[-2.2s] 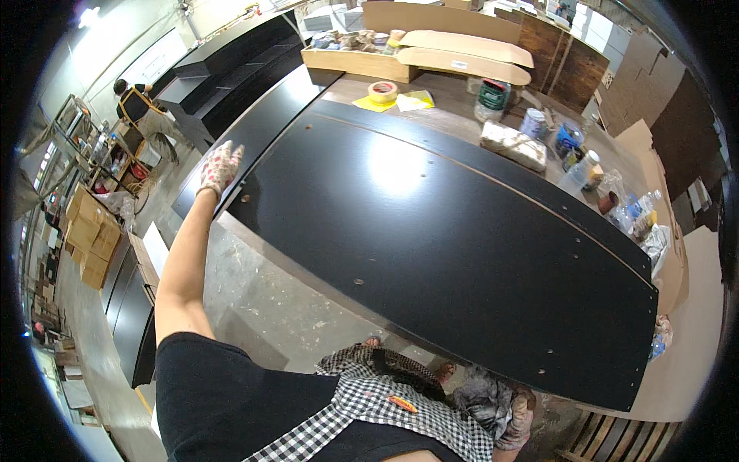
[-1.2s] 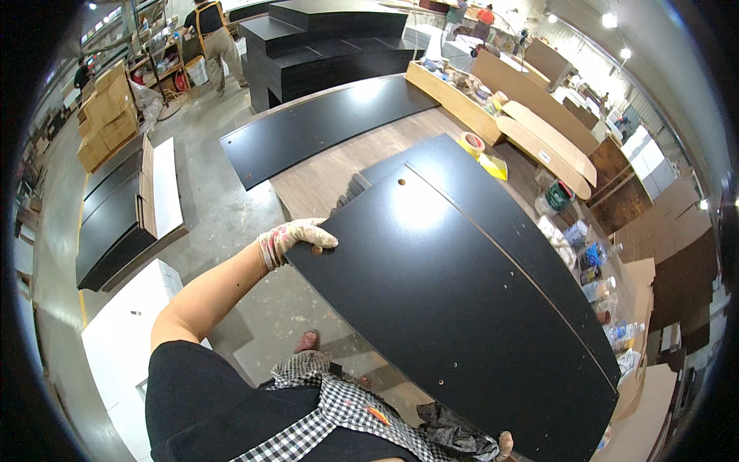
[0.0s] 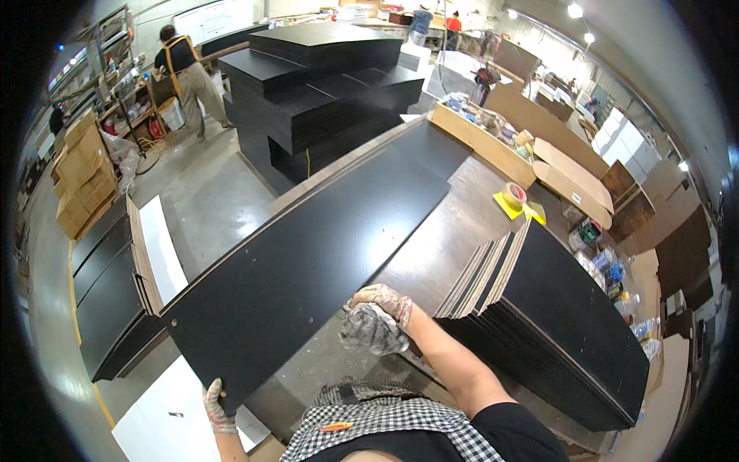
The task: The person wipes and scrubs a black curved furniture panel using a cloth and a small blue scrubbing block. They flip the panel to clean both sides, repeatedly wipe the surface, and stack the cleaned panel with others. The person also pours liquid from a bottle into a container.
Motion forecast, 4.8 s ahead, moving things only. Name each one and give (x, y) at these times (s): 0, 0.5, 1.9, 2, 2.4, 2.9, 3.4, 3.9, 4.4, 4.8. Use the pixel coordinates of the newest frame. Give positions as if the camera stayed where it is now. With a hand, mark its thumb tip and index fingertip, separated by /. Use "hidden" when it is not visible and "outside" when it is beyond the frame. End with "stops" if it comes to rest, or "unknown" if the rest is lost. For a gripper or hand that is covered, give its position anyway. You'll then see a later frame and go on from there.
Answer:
black furniture panel: (318, 260) (357, 212) (359, 190) (359, 190) (361, 186) (429, 192) stops
crumpled gray cloth: (372, 329) (424, 382) (488, 419) (486, 416) (502, 396) (604, 343) (615, 359) (626, 431) (613, 353) (545, 335)
left hand: (217, 379)/(215, 374) (274, 307)/(268, 297) (286, 260)/(269, 268) (285, 261)/(270, 268) (286, 261)/(271, 267) (397, 226)/(393, 207) (558, 267)/(573, 262) (601, 340)/(609, 328) (515, 270)/(511, 246) (524, 279)/(510, 250)
right hand: (355, 302)/(352, 302) (429, 357)/(418, 359) (503, 400)/(492, 402) (502, 397)/(491, 397) (526, 377)/(515, 374) (585, 344)/(595, 335) (597, 368)/(607, 359) (649, 415)/(645, 417) (613, 338)/(621, 326) (543, 332)/(540, 298)

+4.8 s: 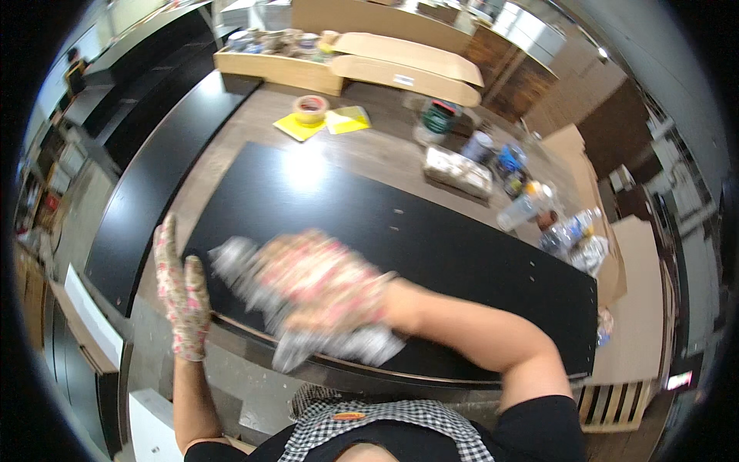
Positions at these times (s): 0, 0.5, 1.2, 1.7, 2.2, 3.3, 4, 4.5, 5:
crumpled gray cloth: (303, 312) (292, 243) (540, 281) (561, 295) (540, 348) (579, 353) (567, 352) (588, 259) (568, 294)
left hand: (192, 254)/(172, 218) (135, 277)/(121, 244) (326, 240)/(349, 195) (519, 281)/(529, 251) (530, 258)/(533, 238) (543, 314)/(558, 294) (576, 365)/(588, 353) (599, 262)/(595, 222) (574, 292)/(567, 268)
right hand: (295, 308)/(274, 258) (258, 230)/(254, 196) (534, 254)/(540, 254) (560, 271)/(560, 263) (545, 340)/(556, 311) (584, 350)/(576, 351) (577, 351)/(574, 343) (600, 297)/(600, 290) (590, 300)/(593, 291)

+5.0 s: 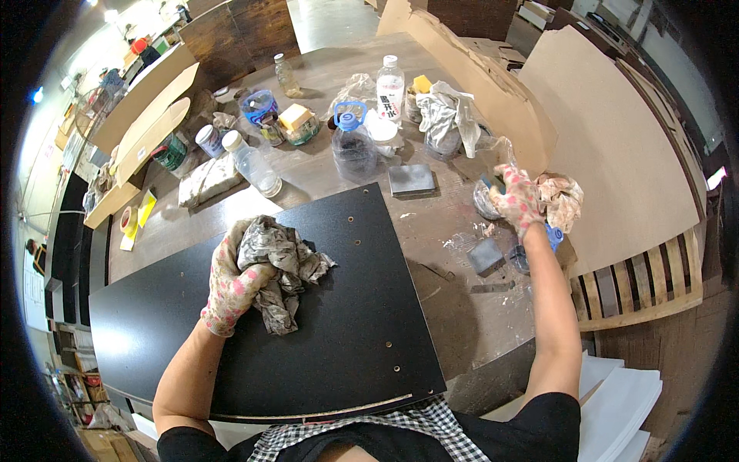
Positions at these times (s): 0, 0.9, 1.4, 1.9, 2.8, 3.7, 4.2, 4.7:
crumpled gray cloth: (281, 268) (290, 266) (292, 266) (291, 262) (293, 267) (293, 255) (273, 278) (186, 368)
small blue scrubbing block: (494, 186) (416, 231) (421, 267) (427, 292) (393, 190) (458, 373) (357, 403) (280, 413)
left hand: (267, 268)/(267, 225) (279, 271)/(279, 225) (276, 269)/(278, 221) (272, 264)/(275, 214) (278, 268)/(280, 215) (275, 252)/(274, 202) (255, 276)/(254, 230) (166, 369)/(175, 330)
right hand: (488, 188)/(488, 169) (421, 247)/(409, 212) (441, 287)/(428, 252) (438, 318)/(436, 289) (400, 208)/(395, 182) (454, 394)/(466, 378) (359, 426)/(361, 414) (288, 437)/(279, 431)

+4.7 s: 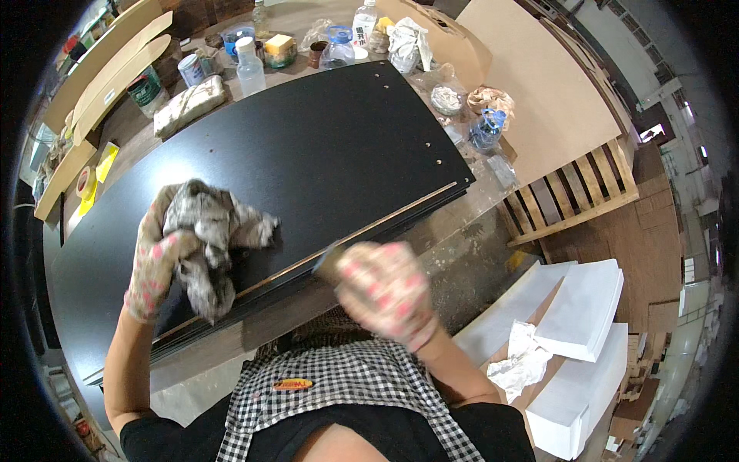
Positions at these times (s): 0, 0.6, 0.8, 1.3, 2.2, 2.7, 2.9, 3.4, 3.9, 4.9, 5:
crumpled gray cloth: (214, 237) (224, 393) (218, 391) (171, 415) (176, 401) (203, 385) (231, 371) (263, 357) (222, 382) (174, 412) (169, 413)
small blue scrubbing block: (331, 267) (319, 262) (242, 307) (91, 387) (133, 356) (259, 289) (445, 199) (461, 198) (242, 317) (97, 376) (93, 380)
left hand: (190, 240)/(200, 193) (220, 402)/(218, 355) (212, 395)/(209, 362) (165, 417)/(160, 393) (168, 399)/(166, 368) (199, 388)/(198, 355) (227, 374)/(227, 340) (261, 361)/(259, 326) (215, 382)/(208, 349) (167, 414)/(157, 389) (163, 414)/(153, 389)
right hand: (350, 290)/(348, 268) (339, 274)/(318, 260) (265, 318)/(243, 304) (102, 389)/(90, 384) (155, 373)/(136, 362) (274, 313)/(263, 296) (441, 208)/(447, 191) (461, 208)/(460, 189) (246, 328)/(239, 309) (101, 378)/(93, 372) (99, 383)/(91, 375)

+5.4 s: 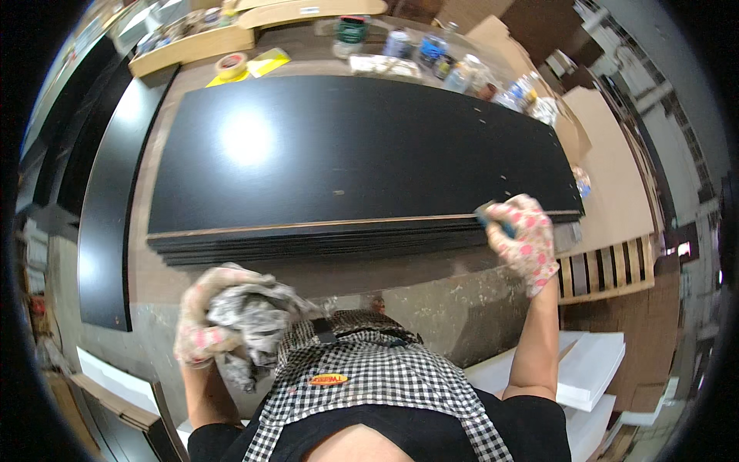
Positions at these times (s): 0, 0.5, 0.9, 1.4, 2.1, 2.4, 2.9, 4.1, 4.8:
crumpled gray cloth: (256, 321) (498, 202) (584, 217) (314, 202) (149, 297) (137, 236) (171, 147) (182, 161) (324, 141)
small blue scrubbing block: (491, 218) (579, 276) (573, 285) (510, 132) (163, 143) (195, 94) (319, 72) (470, 107) (510, 125)
left hand: (245, 353)/(245, 274) (477, 245)/(493, 206) (573, 229)/(579, 212) (298, 271)/(291, 211) (156, 313)/(134, 302) (129, 253)/(129, 242) (166, 175)/(160, 156) (171, 201)/(170, 177) (315, 173)/(311, 156)
right hand: (492, 224)/(490, 210) (579, 280)/(584, 272) (576, 289)/(579, 280) (520, 149)/(517, 124) (173, 146)/(162, 146) (196, 98)/(191, 90) (323, 77)/(324, 60) (462, 106)/(468, 103) (514, 128)/(512, 122)

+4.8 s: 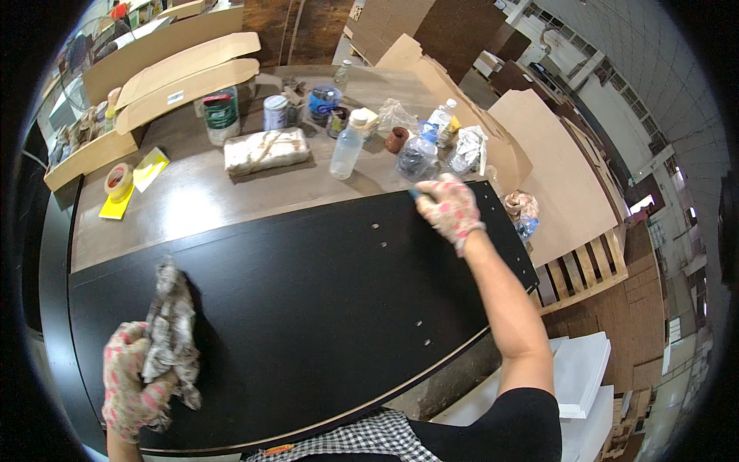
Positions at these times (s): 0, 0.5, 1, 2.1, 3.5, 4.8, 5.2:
black furniture panel: (318, 318) (318, 318) (318, 318) (318, 318) (318, 318) (333, 207) (363, 287)
crumpled gray cloth: (173, 335) (230, 321) (203, 334) (273, 302) (82, 294) (219, 94) (243, 188)
small blue scrubbing block: (418, 195) (495, 179) (363, 205) (424, 189) (421, 219) (597, 206) (541, 239)
left hand: (174, 379)/(167, 356) (243, 353)/(240, 330) (209, 379)/(201, 352) (278, 346)/(264, 315) (80, 294)/(73, 286) (216, 94)/(221, 80) (245, 173)/(244, 155)
right hand: (423, 200)/(421, 190) (497, 182)/(498, 176) (370, 211)/(367, 196) (434, 195)/(423, 182) (435, 226)/(421, 201) (607, 209)/(603, 199) (543, 243)/(546, 232)

